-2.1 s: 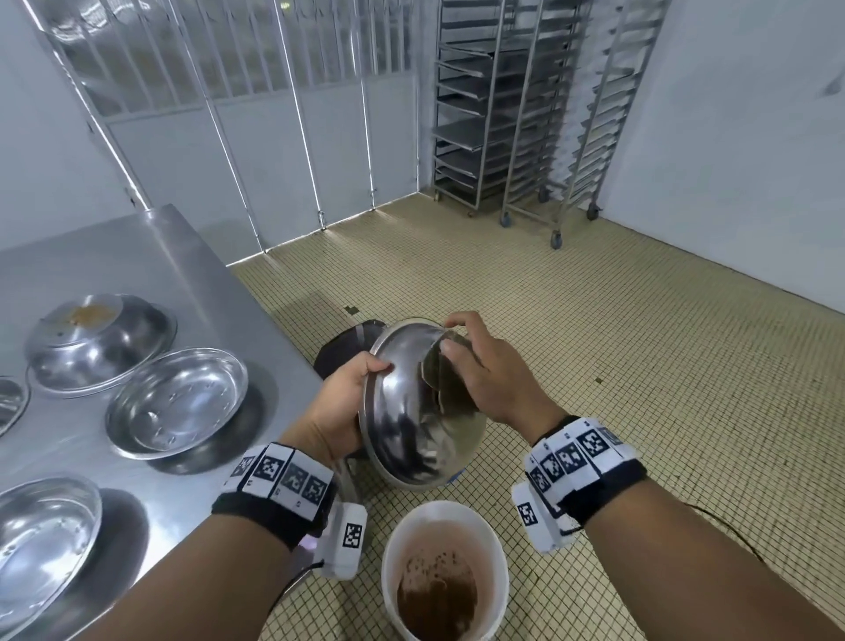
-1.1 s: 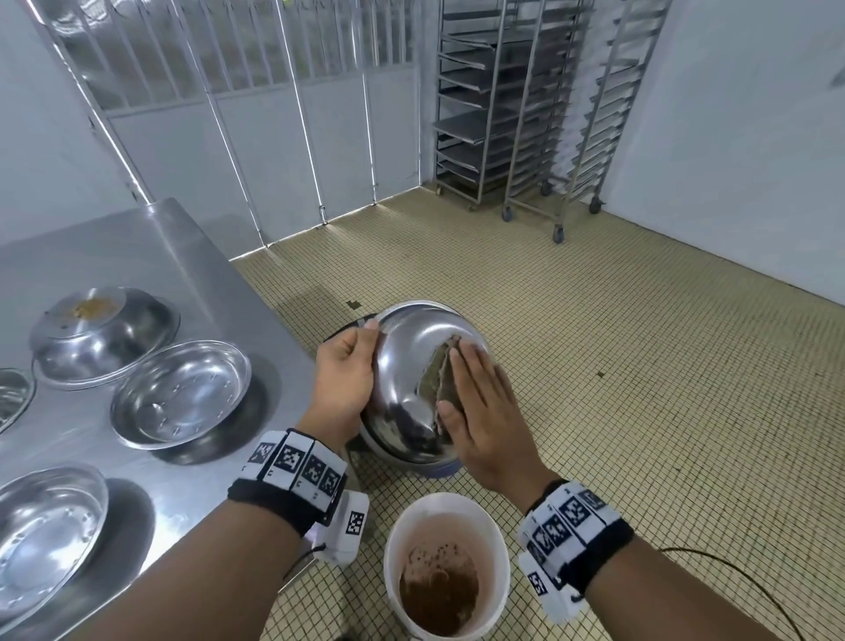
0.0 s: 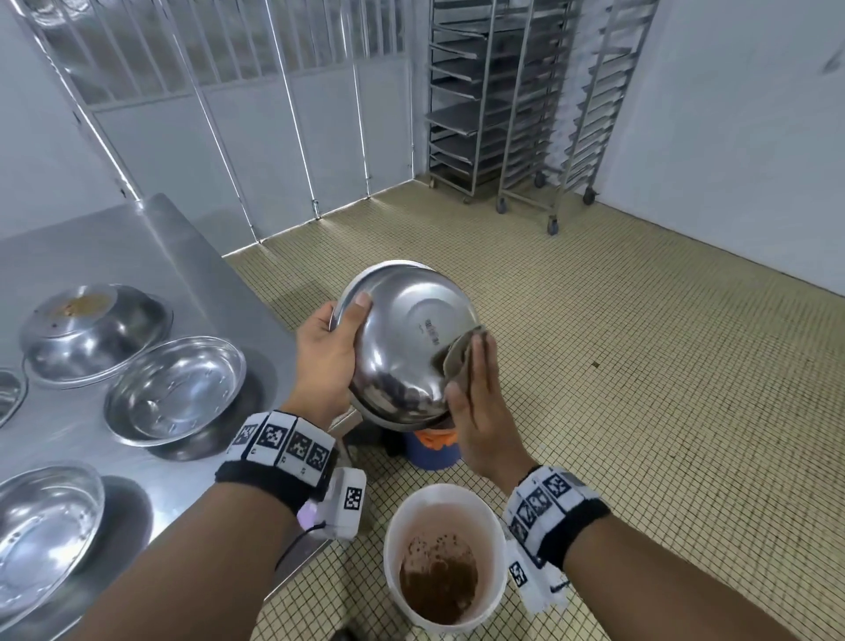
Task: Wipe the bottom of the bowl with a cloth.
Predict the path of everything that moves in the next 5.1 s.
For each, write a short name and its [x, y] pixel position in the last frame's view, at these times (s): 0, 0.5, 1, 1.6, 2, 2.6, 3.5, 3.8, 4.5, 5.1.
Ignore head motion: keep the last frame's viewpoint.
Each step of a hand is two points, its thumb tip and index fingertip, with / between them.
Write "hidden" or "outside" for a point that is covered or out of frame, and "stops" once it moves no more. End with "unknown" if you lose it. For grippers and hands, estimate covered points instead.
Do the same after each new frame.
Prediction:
stainless steel bowl with barcode sticker: [407, 345] [411, 356] [408, 351] [436, 384] [442, 396] [446, 385] [440, 375] [436, 361] stops
grey-brown cloth: [459, 357] [430, 334] [415, 333] [458, 360] [466, 367] [473, 369] [472, 367] [473, 358] [463, 348] [483, 352]
left hand: [366, 296]/[368, 309] [385, 306]/[388, 315] [367, 300]/[368, 317] [397, 326]/[393, 344] [405, 335]/[403, 348] [398, 316]/[398, 344] [408, 298]/[403, 330] [389, 285]/[389, 311] [392, 289]/[391, 318] [379, 295]/[383, 325]
right hand: [451, 380]/[478, 331] [415, 369]/[443, 297] [437, 357]/[425, 341] [467, 242]/[466, 255] [454, 275]/[457, 265] [466, 301]/[472, 327] [472, 296]/[486, 328] [490, 291]/[488, 321] [452, 311]/[463, 302] [482, 291]/[486, 321]

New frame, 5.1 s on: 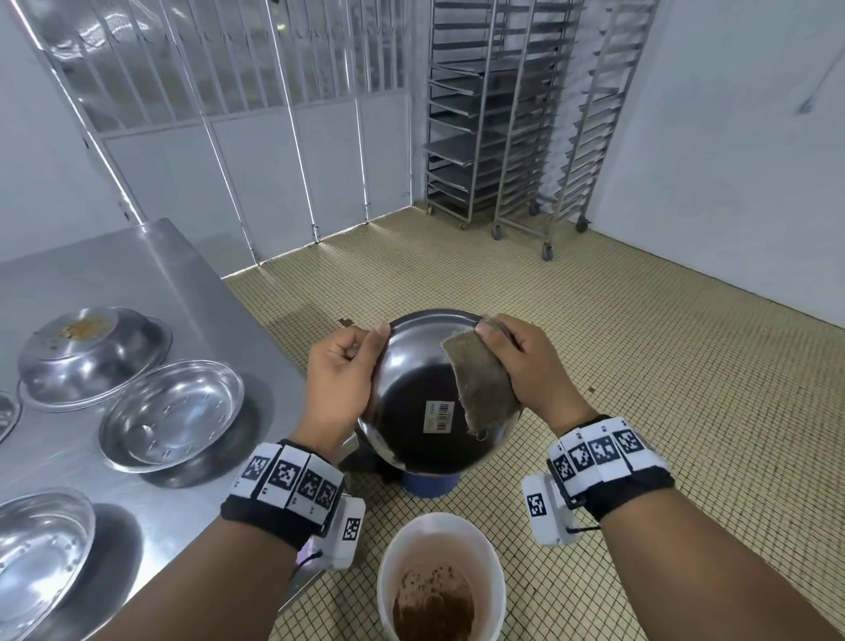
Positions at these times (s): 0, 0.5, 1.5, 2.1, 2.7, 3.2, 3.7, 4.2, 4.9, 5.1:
stainless steel bowl with barcode sticker: [436, 391] [441, 400] [441, 386] [438, 387] [447, 385] [449, 384] [453, 387] [449, 381] [442, 363] [448, 378]
grey-brown cloth: [481, 381] [474, 389] [483, 375] [486, 385] [491, 375] [480, 372] [485, 376] [490, 374] [498, 369] [502, 374]
left hand: [380, 324]/[383, 353] [405, 322]/[399, 354] [375, 318]/[380, 349] [392, 312]/[393, 338] [408, 311]/[409, 338] [402, 309]/[405, 335] [419, 310]/[413, 341] [409, 305]/[411, 334] [376, 295]/[379, 329] [398, 305]/[399, 333]
right hand: [479, 321]/[484, 350] [482, 324]/[483, 355] [495, 312]/[490, 339] [505, 323]/[501, 353] [489, 307]/[486, 332] [481, 302]/[483, 331] [488, 308]/[489, 335] [492, 304]/[490, 332] [517, 304]/[509, 333] [511, 306]/[504, 333]

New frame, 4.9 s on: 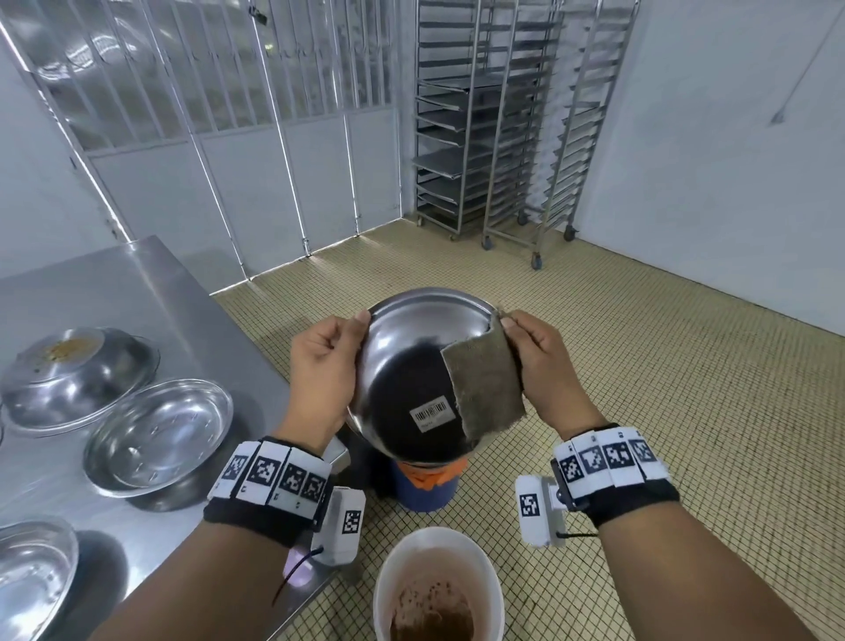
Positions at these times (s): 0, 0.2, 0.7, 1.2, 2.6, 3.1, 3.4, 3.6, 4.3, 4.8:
stainless steel bowl with barcode sticker: [429, 377] [435, 392] [426, 380] [424, 373] [430, 385] [427, 376] [436, 396] [438, 400] [427, 384] [428, 373]
grey-brown cloth: [485, 382] [489, 386] [480, 384] [483, 381] [473, 377] [484, 376] [491, 388] [467, 386] [479, 385] [488, 378]
left hand: [362, 311]/[366, 345] [385, 321]/[386, 348] [371, 308]/[379, 333] [365, 306]/[372, 336] [376, 310]/[378, 342] [365, 306]/[371, 341] [386, 323]/[391, 348] [403, 319]/[403, 346] [372, 317]/[377, 346] [368, 310]/[369, 347]
right hand: [502, 317]/[494, 346] [496, 319]/[490, 346] [496, 320]/[489, 347] [497, 318]/[486, 346] [479, 309]/[476, 337] [495, 309]/[485, 336] [489, 318]/[484, 344] [457, 318]/[460, 347] [491, 322]/[485, 349] [501, 315]/[490, 341]

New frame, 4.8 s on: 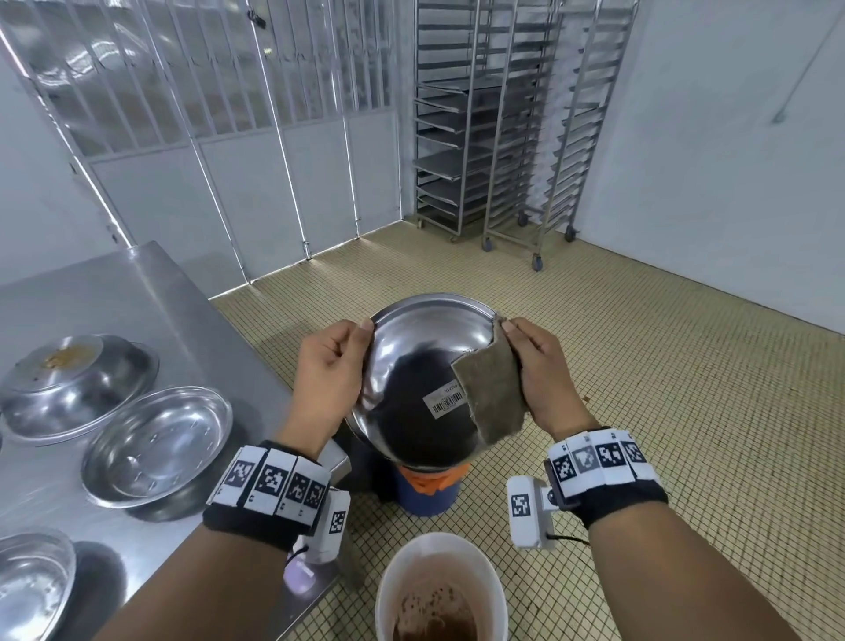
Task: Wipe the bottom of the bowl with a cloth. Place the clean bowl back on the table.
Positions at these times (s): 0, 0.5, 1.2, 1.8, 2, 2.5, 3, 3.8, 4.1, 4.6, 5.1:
stainless steel bowl with barcode sticker: [429, 382] [429, 388] [419, 371] [344, 374] [326, 375] [225, 432] outside outside outside outside outside
grey-brown cloth: [490, 386] [485, 387] [476, 370] [394, 386] [348, 392] [203, 515] [69, 554] outside outside outside outside
left hand: [368, 319]/[369, 355] [380, 316]/[384, 346] [346, 314]/[360, 342] [268, 314]/[281, 340] [250, 321]/[260, 351] [162, 459]/[175, 406] outside outside outside outside outside
right hand: [502, 322]/[492, 348] [493, 323]/[491, 354] [484, 308]/[477, 334] [417, 319]/[412, 351] [366, 327]/[373, 357] [225, 421]/[233, 456] [59, 526]/[90, 496] outside outside outside outside

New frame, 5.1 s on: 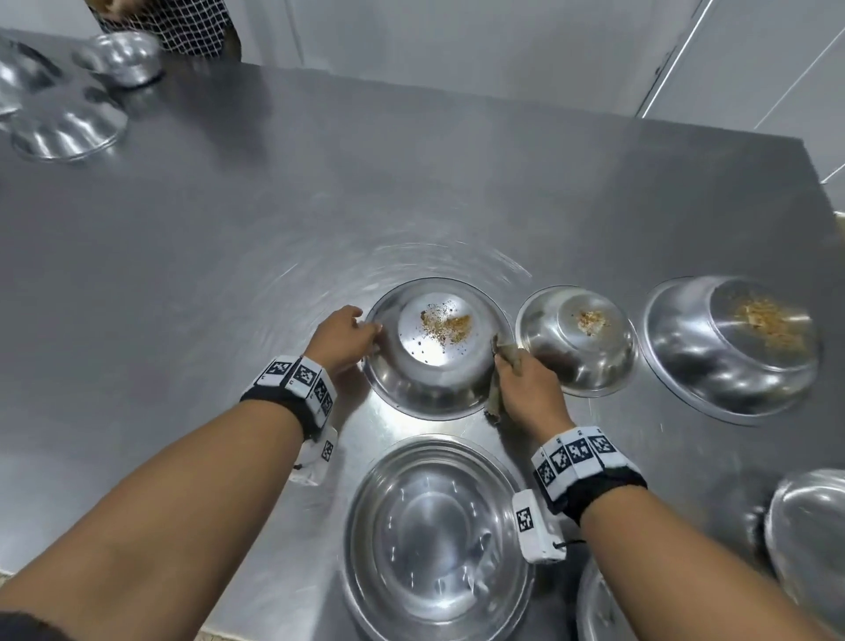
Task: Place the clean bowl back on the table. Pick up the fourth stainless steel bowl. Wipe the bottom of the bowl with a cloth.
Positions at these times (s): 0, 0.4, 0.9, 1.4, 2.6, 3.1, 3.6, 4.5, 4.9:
grey-brown cloth: [500, 377] [501, 372] [499, 373] [594, 335] outside outside outside outside outside
stainless steel bowl: [436, 348] [435, 346] [421, 357] [475, 332] outside outside outside outside outside
left hand: [379, 321]/[361, 311] [375, 318]/[376, 330] [352, 334]/[359, 334] [415, 281]/[402, 283] outside outside outside outside outside
right hand: [503, 355]/[494, 367] [498, 357]/[497, 363] [500, 358]/[495, 367] [586, 325]/[584, 325] outside outside outside outside outside

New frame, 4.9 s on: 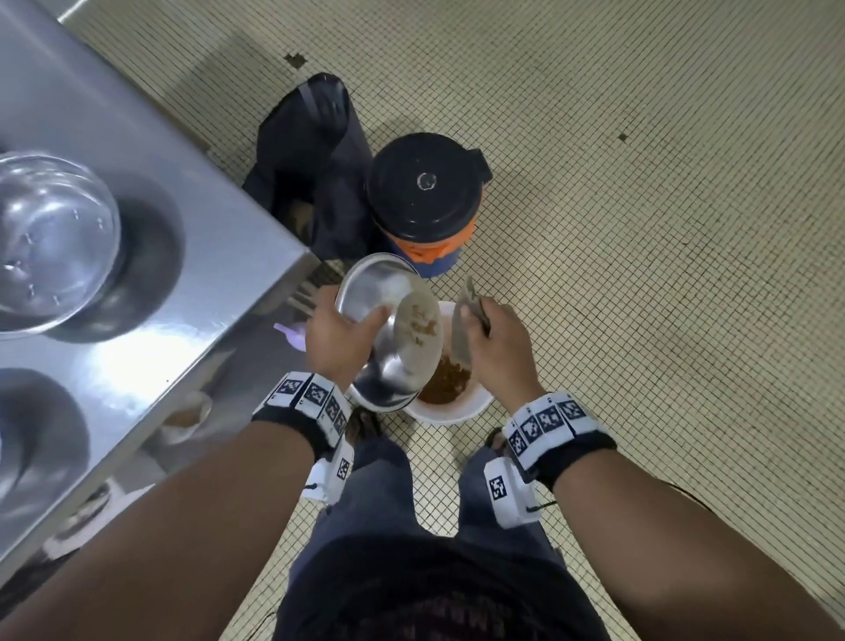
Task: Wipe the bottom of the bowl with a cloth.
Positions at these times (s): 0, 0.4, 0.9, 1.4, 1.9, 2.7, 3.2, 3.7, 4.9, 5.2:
grey-brown cloth: [466, 324] [422, 334] [444, 344] [436, 342] [426, 345] [416, 315] [399, 334] [439, 252] [437, 221] [475, 268]
stainless steel bowl: [388, 332] [387, 347] [393, 353] [393, 354] [396, 353] [396, 351] [390, 316] [394, 314] [397, 301] [390, 273]
left hand: [384, 303]/[346, 293] [385, 314]/[348, 311] [391, 315]/[354, 314] [390, 322]/[356, 314] [395, 319]/[359, 314] [394, 319]/[361, 313] [379, 283]/[351, 279] [362, 265]/[355, 266] [355, 250]/[354, 252] [324, 215]/[327, 221]
right hand: [469, 304]/[464, 315] [435, 333]/[429, 321] [452, 329]/[448, 320] [448, 335]/[448, 312] [429, 339]/[424, 332] [428, 310]/[422, 296] [407, 340]/[402, 316] [418, 295]/[421, 253] [422, 265]/[423, 213] [447, 294]/[479, 243]

